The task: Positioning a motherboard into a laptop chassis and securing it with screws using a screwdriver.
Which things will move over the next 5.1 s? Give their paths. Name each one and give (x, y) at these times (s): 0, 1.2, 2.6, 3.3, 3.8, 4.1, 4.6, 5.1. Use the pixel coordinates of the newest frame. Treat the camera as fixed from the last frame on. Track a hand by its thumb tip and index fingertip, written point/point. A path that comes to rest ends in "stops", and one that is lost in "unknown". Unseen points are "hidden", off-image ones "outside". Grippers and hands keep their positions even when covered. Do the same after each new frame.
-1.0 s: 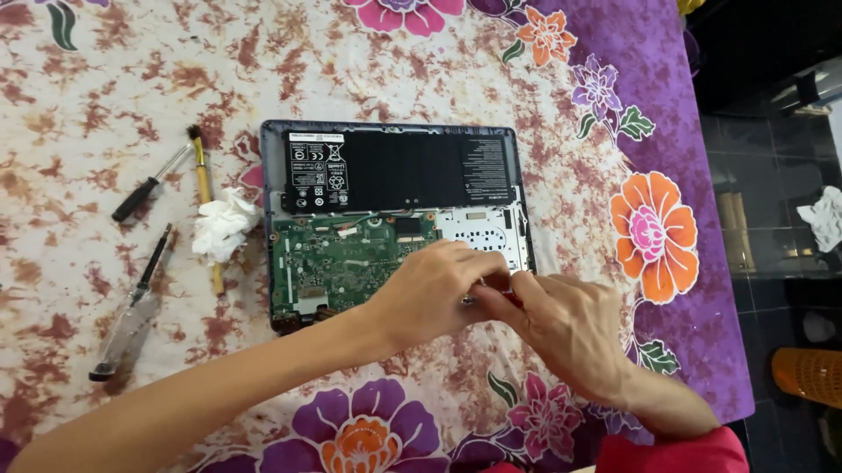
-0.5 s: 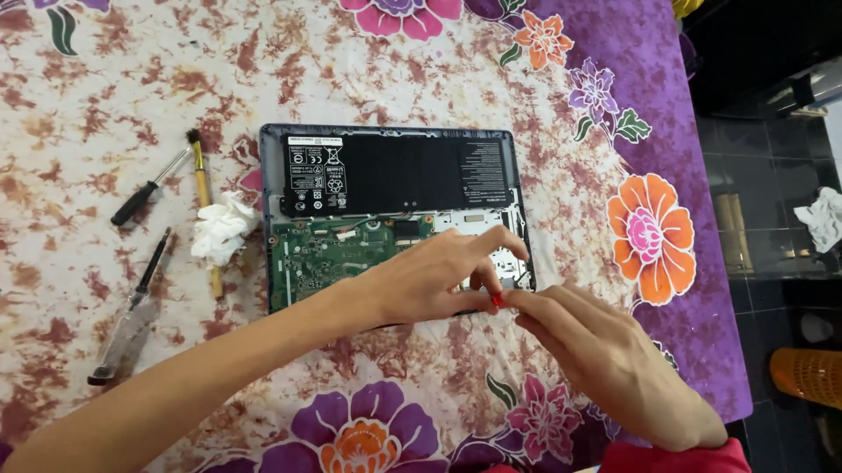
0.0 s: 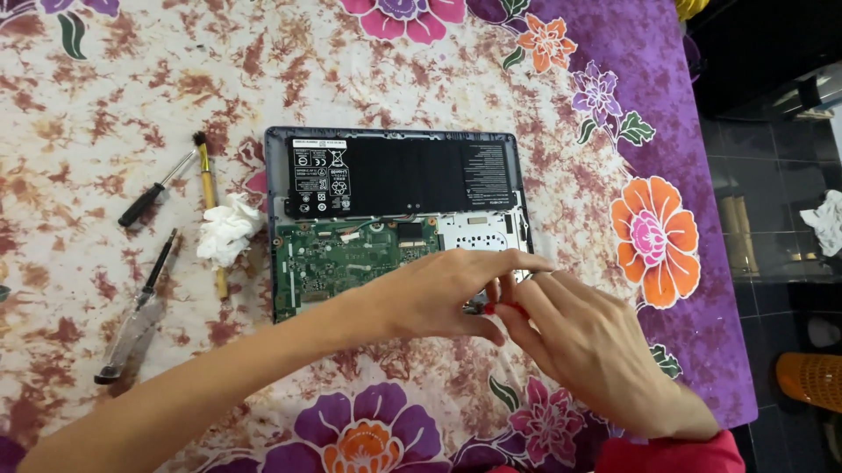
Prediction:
left hand: (494, 336)/(554, 265) (522, 323)/(558, 248) (522, 330)/(563, 256) (508, 335)/(575, 248) (490, 310)/(530, 283) (505, 327)/(494, 309) (503, 331)/(524, 297) (509, 331)/(543, 279)
right hand: (500, 312)/(523, 313) (496, 317)/(524, 302) (493, 326)/(520, 308) (504, 312)/(513, 305) (519, 326)/(498, 288) (482, 323)/(526, 316) (490, 325)/(519, 322) (490, 327)/(509, 304)

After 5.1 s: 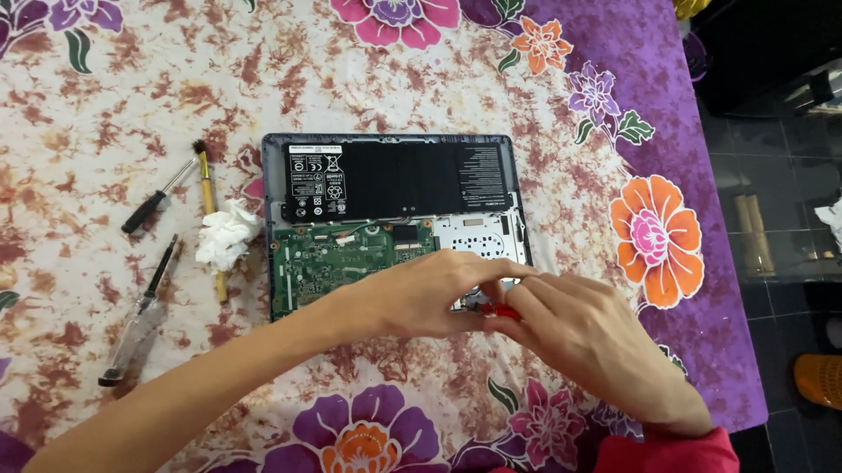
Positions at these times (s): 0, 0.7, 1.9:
left hand: (506, 330)/(539, 278) (515, 317)/(534, 268) (488, 314)/(511, 238)
right hand: (486, 326)/(505, 303) (493, 316)/(535, 308) (507, 313)/(492, 284)

